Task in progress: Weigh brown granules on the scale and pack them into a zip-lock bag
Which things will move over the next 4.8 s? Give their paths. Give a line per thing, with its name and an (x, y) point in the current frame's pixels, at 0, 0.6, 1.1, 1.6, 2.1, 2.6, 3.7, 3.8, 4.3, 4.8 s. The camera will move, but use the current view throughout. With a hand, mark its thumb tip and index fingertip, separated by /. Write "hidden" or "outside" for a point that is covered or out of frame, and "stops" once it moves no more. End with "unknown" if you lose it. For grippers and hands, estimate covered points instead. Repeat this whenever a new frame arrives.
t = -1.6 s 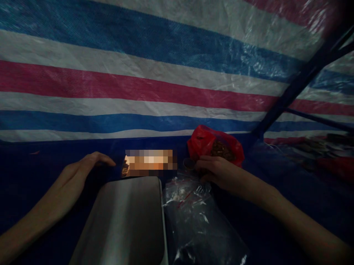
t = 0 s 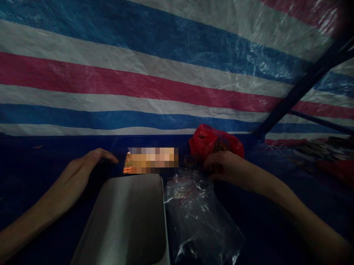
right hand: (210, 177)/(205, 172) (197, 150)/(197, 147) (199, 165)/(198, 168) (190, 168)/(179, 158) (215, 147)/(210, 144) (218, 155)/(217, 149) (196, 160)/(190, 158) (195, 161)/(189, 160) (195, 163)/(188, 160) (196, 160)/(186, 161)

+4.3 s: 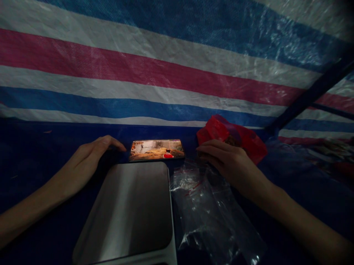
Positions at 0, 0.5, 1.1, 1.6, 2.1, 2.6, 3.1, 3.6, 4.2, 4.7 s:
right hand: (203, 155)/(195, 151) (204, 151)/(193, 152) (237, 142)/(216, 135) (231, 166)/(229, 170) (216, 156)/(213, 156) (215, 147)/(206, 145) (194, 157)/(187, 151) (192, 156)/(187, 153) (212, 153)/(205, 153) (207, 158)/(196, 159)

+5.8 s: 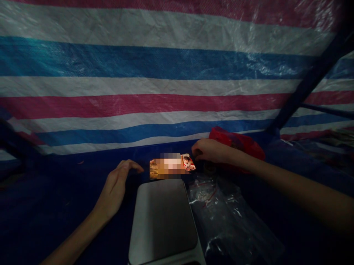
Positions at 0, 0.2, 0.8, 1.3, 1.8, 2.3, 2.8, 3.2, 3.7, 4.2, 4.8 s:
right hand: (198, 158)/(196, 160) (205, 157)/(203, 158) (237, 138)/(232, 144) (233, 148)/(226, 150) (213, 160)/(208, 160) (212, 168)/(202, 165) (214, 162)/(201, 158) (224, 162)/(204, 158) (212, 167)/(204, 168) (200, 172)/(197, 171) (215, 166)/(215, 162)

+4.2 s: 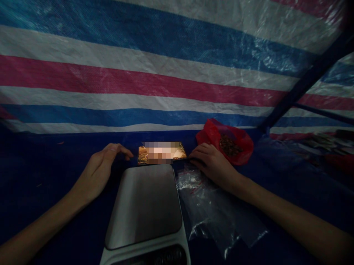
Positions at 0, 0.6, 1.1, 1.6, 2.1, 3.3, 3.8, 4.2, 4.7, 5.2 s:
small clear plastic cup: (203, 157) (203, 157) (203, 157) (203, 157) (203, 157) (207, 156) (206, 156) (187, 182) (169, 202) (166, 195)
left hand: (119, 145)/(130, 157) (118, 145)/(129, 157) (119, 145)/(129, 157) (120, 145)/(129, 157) (116, 140)/(129, 155) (109, 137)/(126, 151) (110, 139)/(127, 153) (117, 142)/(132, 154) (121, 143)/(135, 156) (123, 146)/(137, 158)
right hand: (191, 161)/(188, 159) (207, 154)/(207, 151) (220, 146)/(207, 146) (225, 151)/(205, 153) (218, 202)/(208, 216) (206, 157)/(201, 148) (199, 159)/(197, 143) (181, 194)/(183, 173) (172, 216)/(165, 180) (170, 210)/(177, 207)

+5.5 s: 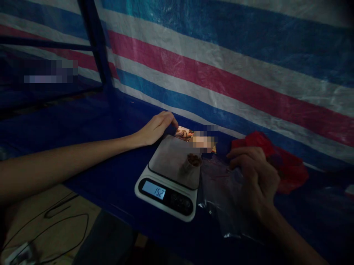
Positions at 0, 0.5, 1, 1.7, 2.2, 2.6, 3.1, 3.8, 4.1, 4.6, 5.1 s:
small clear zip-lock bag: hidden hidden hidden (213, 175) (211, 178) (215, 173) (216, 169) (231, 92) (216, 99) (213, 97) (182, 126)
left hand: (174, 115)/(179, 128) (165, 107)/(170, 101) (167, 109)/(170, 102) (167, 110)/(168, 112) (169, 113)/(171, 115) (167, 109)/(170, 109) (172, 119)/(178, 110) (216, 100)/(237, 100) (201, 104)/(221, 105) (205, 111)/(224, 104) (186, 125)/(188, 125)
right hand: (244, 159)/(231, 172) (241, 157)/(236, 167) (233, 158)/(228, 164) (231, 167)/(221, 163) (218, 172)/(219, 174) (229, 159)/(226, 163) (222, 162)/(219, 157) (249, 92)/(236, 96) (230, 108)/(214, 105) (237, 109)/(211, 100) (217, 142)/(203, 125)

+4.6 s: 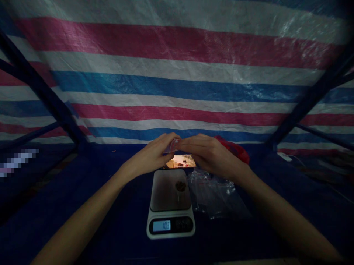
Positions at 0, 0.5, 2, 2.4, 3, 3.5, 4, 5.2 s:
small clear plastic cup: (180, 189) (180, 189) (156, 166) (169, 149) (200, 159) hidden hidden (194, 163)
small clear zip-lock bag: (174, 146) (163, 164) (154, 169) (150, 168) (151, 167) (152, 169) (151, 170) (175, 189)
left hand: (173, 153)/(182, 145) (166, 162)/(167, 162) (160, 174)/(161, 166) (159, 167)/(159, 166) (159, 165)/(159, 166) (160, 168)/(160, 167) (161, 168)/(162, 163) (169, 176)/(171, 186)
right hand: (187, 153)/(172, 154) (187, 172)/(175, 165) (157, 172)/(154, 163) (167, 154)/(164, 144) (196, 153)/(199, 156) (186, 146)/(184, 148) (147, 166)/(146, 164) (184, 176)/(186, 186)

